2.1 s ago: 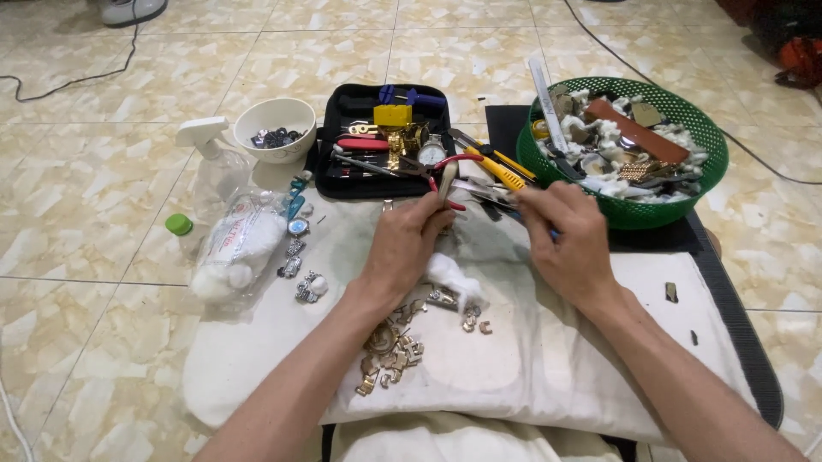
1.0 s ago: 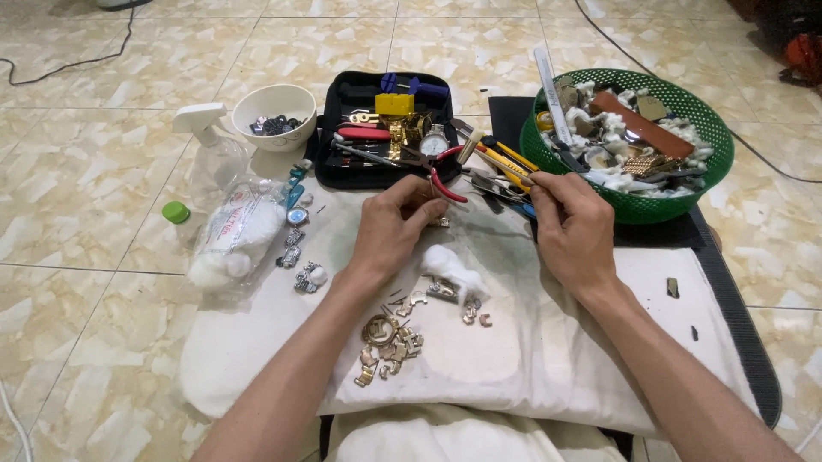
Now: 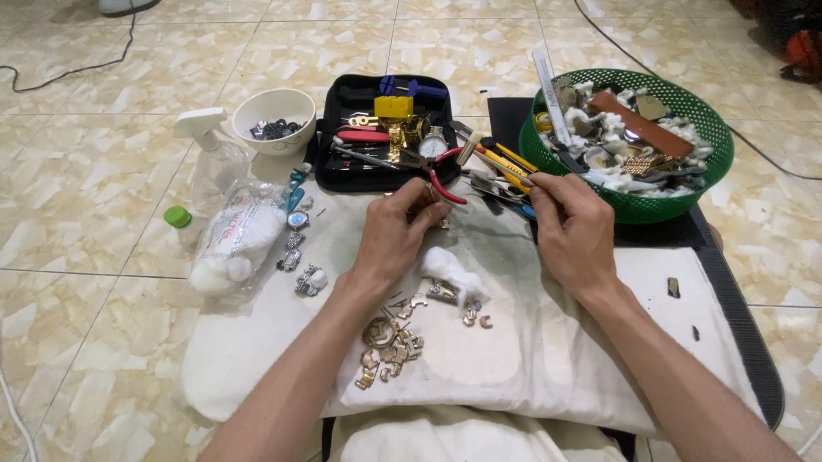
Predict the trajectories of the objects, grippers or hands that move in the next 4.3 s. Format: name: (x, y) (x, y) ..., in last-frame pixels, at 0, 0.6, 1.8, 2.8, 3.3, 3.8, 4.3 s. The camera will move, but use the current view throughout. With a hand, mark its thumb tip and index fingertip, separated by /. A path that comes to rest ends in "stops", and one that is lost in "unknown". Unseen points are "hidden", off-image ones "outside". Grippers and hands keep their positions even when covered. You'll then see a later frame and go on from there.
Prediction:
small watchmaker's hammer: (511, 171) (512, 171) (520, 187) (529, 186) (523, 191) (516, 198) (507, 203)
right hand: (538, 187)/(526, 177) (539, 187)/(528, 179) (542, 191)/(527, 184) (556, 194)/(542, 186) (554, 197)/(541, 189) (546, 199)/(533, 196) (537, 204)/(523, 200)

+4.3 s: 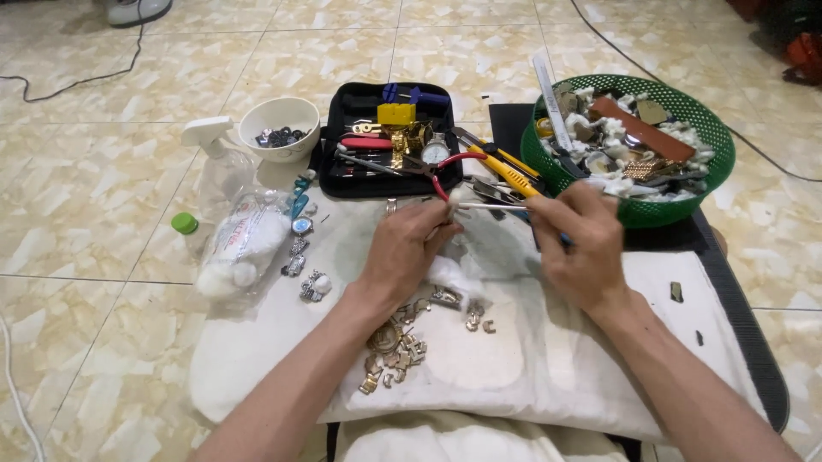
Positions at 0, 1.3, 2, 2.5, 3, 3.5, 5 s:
left hand: (463, 225)/(452, 227) (452, 213)/(444, 218) (454, 218)/(447, 220) (453, 213)/(447, 217) (449, 217)/(445, 218) (452, 215)/(446, 221) (456, 218)/(452, 221)

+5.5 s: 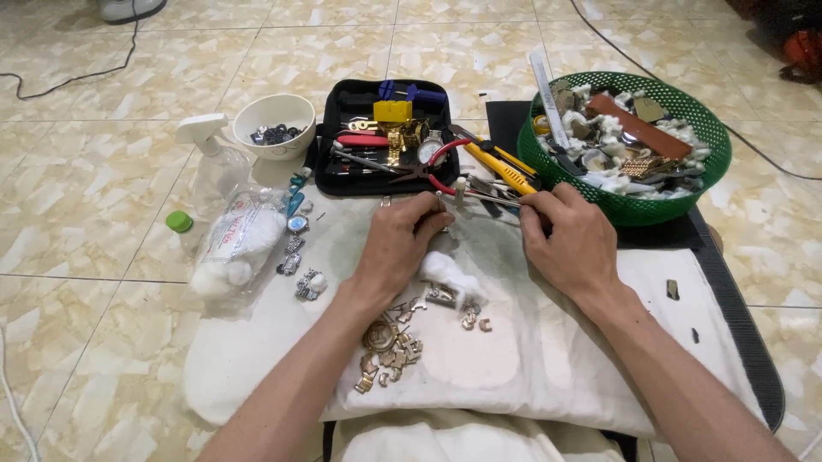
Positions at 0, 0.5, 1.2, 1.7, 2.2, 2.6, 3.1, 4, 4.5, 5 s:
small watchmaker's hammer: (503, 201) (512, 199) (517, 203) (509, 208) (513, 192) (514, 192) (513, 191) (514, 192) (516, 205) (520, 210)
left hand: (454, 216)/(448, 220) (457, 220)/(447, 229) (458, 217)/(453, 223) (459, 217)/(457, 221) (449, 212)/(445, 203) (443, 206)/(445, 214) (449, 210)/(445, 210) (450, 211)/(445, 214) (457, 215)/(455, 220) (460, 217)/(454, 221)
right hand: (530, 210)/(523, 204) (536, 200)/(526, 198) (539, 204)/(528, 205) (530, 210)/(523, 210) (539, 200)/(534, 199) (539, 199)/(534, 198) (539, 200)/(535, 198) (540, 197)/(534, 195) (534, 203)/(527, 208) (539, 208)/(533, 212)

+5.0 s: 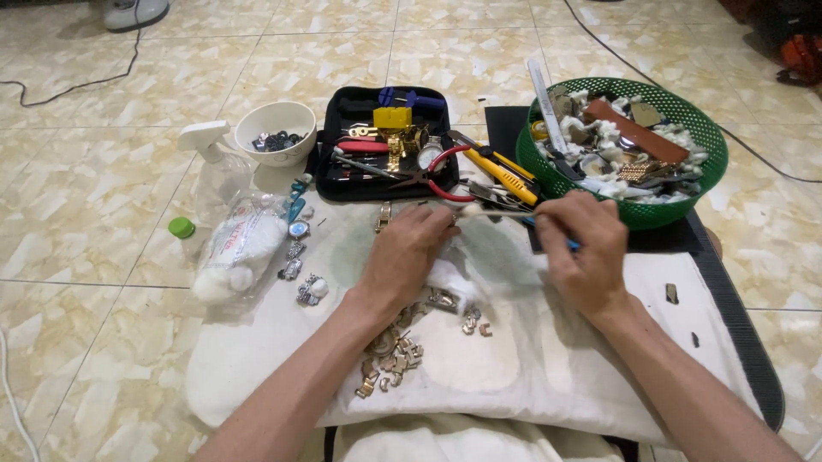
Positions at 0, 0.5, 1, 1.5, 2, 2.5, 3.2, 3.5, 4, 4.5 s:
small watchmaker's hammer: (519, 214) (526, 210) (537, 205) (538, 205) (532, 206) (526, 212) (516, 221) (524, 216) (534, 210) (539, 207)
right hand: (538, 212)/(532, 216) (541, 209)/(535, 213) (553, 203)/(543, 212) (550, 207)/(541, 212) (545, 210)/(535, 212) (540, 215)/(532, 219) (534, 220)/(525, 225) (541, 214)/(532, 220) (551, 210)/(539, 225) (552, 205)/(540, 216)

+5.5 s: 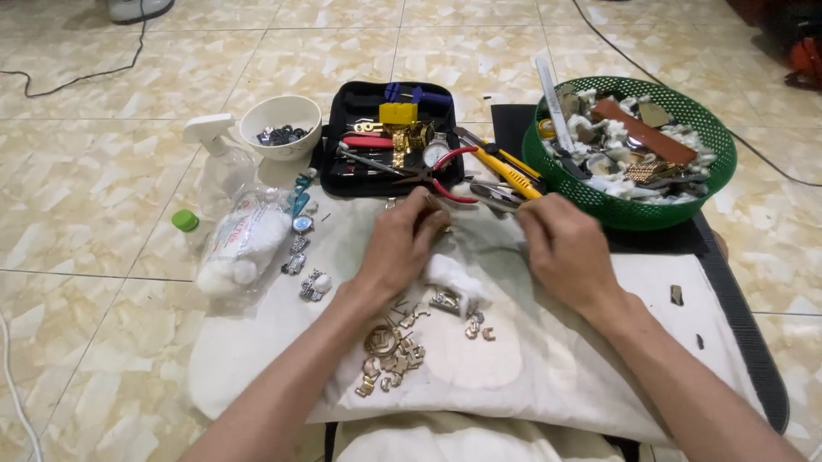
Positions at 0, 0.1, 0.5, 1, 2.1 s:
right hand: (524, 214)/(514, 218) (516, 224)/(513, 224) (518, 225)/(518, 224) (514, 218)/(511, 217) (524, 205)/(513, 201)

